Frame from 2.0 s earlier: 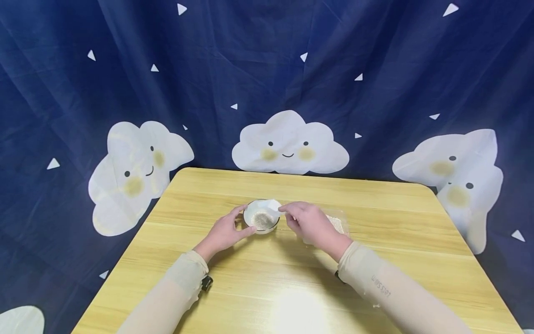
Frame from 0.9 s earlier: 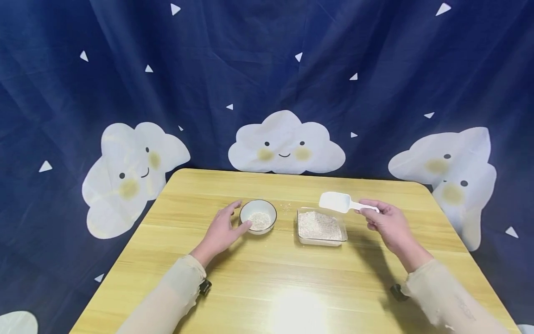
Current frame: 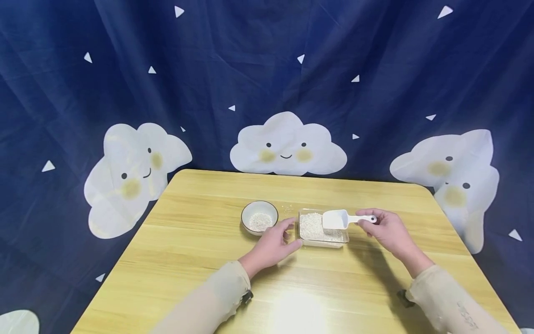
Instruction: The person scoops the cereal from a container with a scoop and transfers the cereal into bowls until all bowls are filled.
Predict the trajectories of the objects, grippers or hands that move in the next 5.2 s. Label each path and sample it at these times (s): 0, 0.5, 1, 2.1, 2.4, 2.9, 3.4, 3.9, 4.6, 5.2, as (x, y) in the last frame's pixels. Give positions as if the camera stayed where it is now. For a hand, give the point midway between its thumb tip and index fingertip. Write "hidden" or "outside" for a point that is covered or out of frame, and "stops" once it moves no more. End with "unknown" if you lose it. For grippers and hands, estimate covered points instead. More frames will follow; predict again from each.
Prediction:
white plastic scoop: (342, 219) (337, 217) (328, 216) (337, 216) (343, 208) (338, 205) (326, 200) (305, 198) (296, 198) (284, 198)
left hand: (298, 231) (300, 227) (301, 227) (302, 229) (302, 229) (284, 223) (243, 217) (246, 219) unknown
right hand: (357, 218) (350, 215) (342, 213) (354, 219) (360, 215) (357, 211) (344, 204) (322, 200) (311, 198) (301, 198)

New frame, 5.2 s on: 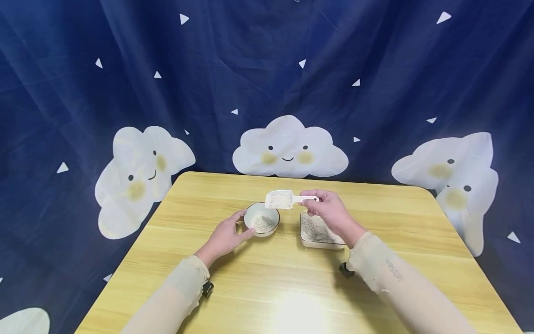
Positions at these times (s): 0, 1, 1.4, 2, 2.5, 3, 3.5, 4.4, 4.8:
white plastic scoop: (285, 199) (280, 202) (279, 204) (279, 205) (279, 205) (279, 205) (279, 206) (274, 209) (269, 213)
right hand: (302, 199) (293, 201) (292, 202) (291, 203) (291, 203) (290, 204) (290, 204) (283, 209) (276, 220)

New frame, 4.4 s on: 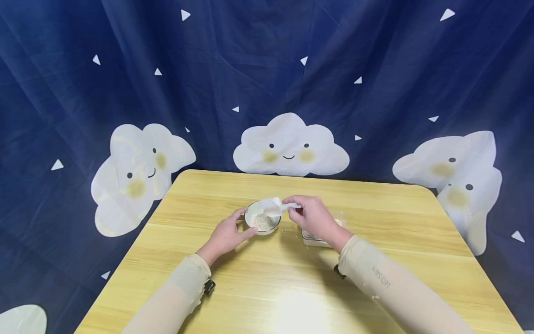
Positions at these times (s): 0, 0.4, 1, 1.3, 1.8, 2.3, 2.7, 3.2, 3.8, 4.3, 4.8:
white plastic scoop: (275, 207) (270, 211) (272, 208) (295, 198) (357, 213) (352, 224) (348, 225) (345, 227) (339, 229) (335, 231) (332, 230)
left hand: (250, 218) (250, 218) (250, 218) (250, 218) (256, 217) (297, 231) (305, 228) stops
right hand: (284, 208) (278, 218) (281, 214) (310, 200) (372, 213) (365, 222) (360, 222) (357, 223) (353, 229) (349, 231) (346, 230)

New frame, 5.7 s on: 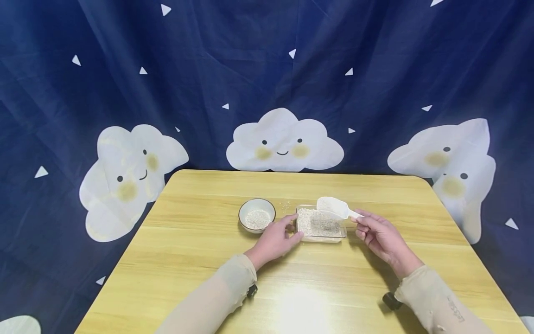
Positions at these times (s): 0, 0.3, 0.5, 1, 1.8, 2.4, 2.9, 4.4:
white plastic scoop: (338, 209) (336, 208) (335, 207) (332, 205) (302, 194) (282, 193) (276, 198) (276, 196)
left hand: (300, 224) (299, 224) (297, 224) (243, 210) (243, 216) stops
right hand: (355, 217) (354, 216) (353, 215) (350, 212) (318, 198) (298, 194) (290, 198) (287, 197)

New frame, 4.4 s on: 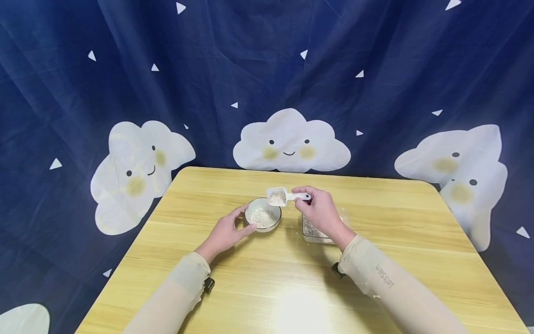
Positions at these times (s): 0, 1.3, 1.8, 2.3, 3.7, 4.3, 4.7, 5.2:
white plastic scoop: (283, 196) (275, 197) (270, 205) (286, 196) (348, 216) (341, 216) (334, 215) (333, 220)
left hand: (250, 215) (249, 216) (250, 216) (249, 216) (308, 222) stops
right hand: (294, 197) (284, 203) (281, 213) (302, 198) (362, 215) (354, 214) (348, 214) (345, 220)

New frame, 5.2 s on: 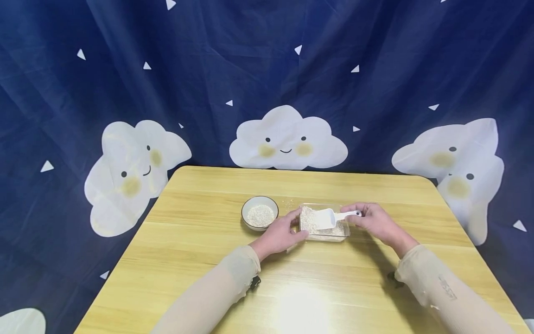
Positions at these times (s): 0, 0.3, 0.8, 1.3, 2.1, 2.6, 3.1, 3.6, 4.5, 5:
white plastic scoop: (330, 218) (327, 219) (327, 217) (340, 213) (337, 197) (309, 194) (285, 200) (281, 205) (283, 205) (285, 203)
right hand: (342, 218) (340, 220) (341, 218) (357, 217) (355, 203) (325, 197) (300, 200) (293, 204) stops

